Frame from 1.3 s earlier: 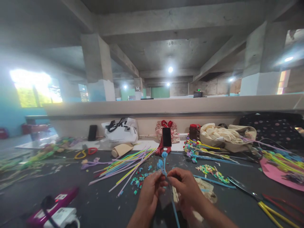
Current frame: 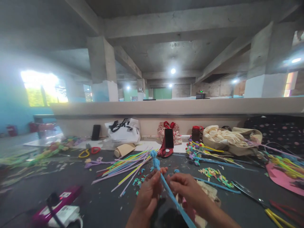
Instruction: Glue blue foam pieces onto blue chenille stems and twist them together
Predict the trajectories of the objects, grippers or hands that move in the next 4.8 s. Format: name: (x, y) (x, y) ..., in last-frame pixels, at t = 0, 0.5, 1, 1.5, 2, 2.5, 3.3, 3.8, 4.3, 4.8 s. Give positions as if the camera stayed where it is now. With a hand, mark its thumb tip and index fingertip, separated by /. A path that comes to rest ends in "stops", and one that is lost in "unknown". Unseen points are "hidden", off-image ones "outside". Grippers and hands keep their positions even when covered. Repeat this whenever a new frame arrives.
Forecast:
blue chenille stem flower bunch: (159, 169) (164, 170) (169, 172) (169, 174) (167, 174) (169, 174) (170, 170) (169, 168) (176, 169) (176, 175)
left hand: (161, 172)/(161, 171) (168, 177)/(170, 176) (170, 177)/(171, 183) (169, 178)/(166, 182) (168, 178)/(166, 184) (170, 179)/(166, 184) (170, 175)/(169, 181) (170, 173)/(169, 176) (179, 170)/(179, 173) (177, 170)/(185, 178)
right hand: (169, 184)/(168, 191) (170, 182)/(171, 187) (176, 177)/(176, 180) (177, 180)/(175, 183) (174, 169)/(173, 172) (178, 175)/(179, 179) (173, 168)/(172, 171) (175, 163)/(175, 169) (181, 164)/(179, 170) (182, 171)/(179, 177)

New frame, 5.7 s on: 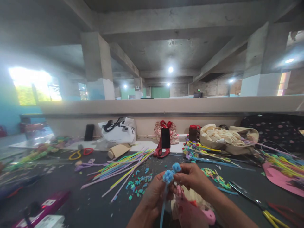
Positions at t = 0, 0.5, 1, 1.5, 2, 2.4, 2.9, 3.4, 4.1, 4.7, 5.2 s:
blue chenille stem flower bunch: (170, 181) (170, 179) (176, 184) (179, 197) (174, 181) (179, 187) (184, 192) (186, 198) (173, 176) (165, 171) (167, 174)
left hand: (174, 177)/(171, 183) (174, 174)/(174, 183) (180, 182)/(177, 190) (183, 196)/(180, 199) (178, 181)/(175, 187) (181, 184)/(177, 190) (183, 188)/(182, 195) (182, 197)/(186, 205) (175, 175)/(173, 179) (173, 173)/(170, 177) (170, 173)/(168, 171)
right hand: (173, 178)/(177, 181) (175, 177)/(179, 181) (191, 181)/(192, 186) (180, 179)/(178, 178) (190, 187)/(190, 192) (192, 183)/(194, 191) (194, 185)/(194, 192) (180, 182)/(180, 183) (181, 184)/(180, 185) (171, 181)/(170, 184) (171, 179)/(166, 172)

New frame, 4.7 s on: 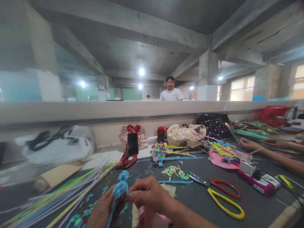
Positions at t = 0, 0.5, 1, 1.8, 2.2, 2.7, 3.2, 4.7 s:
blue chenille stem flower bunch: (121, 188) (124, 190) (127, 189) (131, 188) (128, 198) (128, 201) (126, 198) (134, 201)
left hand: (128, 188)/(126, 194) (127, 188)/(127, 186) (129, 187)/(132, 185) (132, 186)/(138, 186) (134, 194)/(135, 184) (136, 194)/(136, 192) (133, 192)/(132, 190) (135, 198)/(134, 201)
right hand: (127, 198)/(128, 201) (128, 195)/(122, 189) (130, 185)/(127, 185) (138, 178)/(137, 182) (135, 190)/(137, 194) (133, 191)/(139, 197) (130, 193)/(131, 199) (132, 209)/(138, 213)

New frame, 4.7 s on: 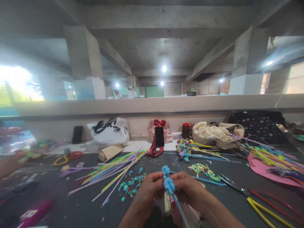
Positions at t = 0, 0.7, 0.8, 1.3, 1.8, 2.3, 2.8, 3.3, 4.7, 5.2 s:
blue chenille stem flower bunch: (169, 183) (169, 177) (172, 176) (173, 179) (168, 176) (171, 176) (162, 170) (160, 171) (161, 178) (163, 177)
left hand: (171, 180)/(169, 183) (165, 172)/(165, 182) (165, 170)/(168, 182) (169, 178)/(170, 187) (165, 172)/(166, 178) (169, 175)/(168, 182) (162, 170)/(158, 177) (161, 172)/(159, 173) (164, 180)/(162, 176) (167, 178)/(169, 178)
right hand: (168, 188)/(172, 193) (166, 184)/(169, 191) (169, 184)/(168, 189) (171, 193)/(174, 194) (169, 182)/(169, 189) (182, 168)/(180, 171) (166, 171)/(169, 176) (155, 212)/(159, 200) (167, 182)/(171, 188) (167, 181)/(170, 187)

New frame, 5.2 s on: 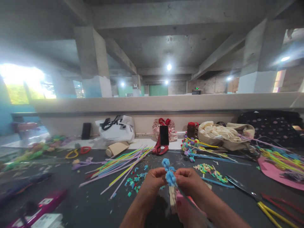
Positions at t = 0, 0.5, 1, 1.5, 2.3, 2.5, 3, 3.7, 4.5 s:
blue chenille stem flower bunch: (170, 175) (166, 175) (165, 177) (165, 177) (166, 176) (165, 177) (169, 173) (170, 166) (171, 165)
left hand: (174, 176)/(175, 177) (174, 175)/(172, 178) (172, 174)/(171, 179) (168, 171)/(169, 172) (164, 172)/(163, 159) (164, 169)/(163, 160) (163, 170)/(164, 155) (173, 173)/(170, 166) (174, 175)/(171, 163)
right hand: (174, 179)/(176, 185) (170, 179)/(173, 187) (170, 181)/(174, 190) (169, 181)/(175, 190) (171, 180)/(177, 188) (171, 181)/(176, 188) (174, 176)/(177, 184) (176, 171)/(176, 179) (175, 168)/(178, 176)

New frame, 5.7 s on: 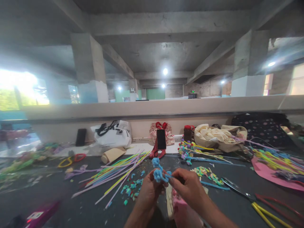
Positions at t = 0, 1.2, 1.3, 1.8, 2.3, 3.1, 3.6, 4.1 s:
blue chenille stem flower bunch: (160, 173) (159, 173) (159, 172) (171, 173) (168, 173) (173, 182) (161, 168) (161, 168)
left hand: (165, 176)/(164, 176) (164, 176)/(164, 176) (165, 177)/(165, 173) (172, 181)/(169, 187) (169, 180)/(168, 185) (170, 182)/(175, 181) (165, 175)/(163, 178) (164, 174)/(162, 179)
right hand: (170, 179)/(171, 186) (172, 183)/(170, 188) (174, 179)/(171, 185) (181, 168)/(180, 170) (171, 160)/(169, 162) (168, 169)/(166, 173) (170, 174)/(168, 180) (179, 181)/(176, 184)

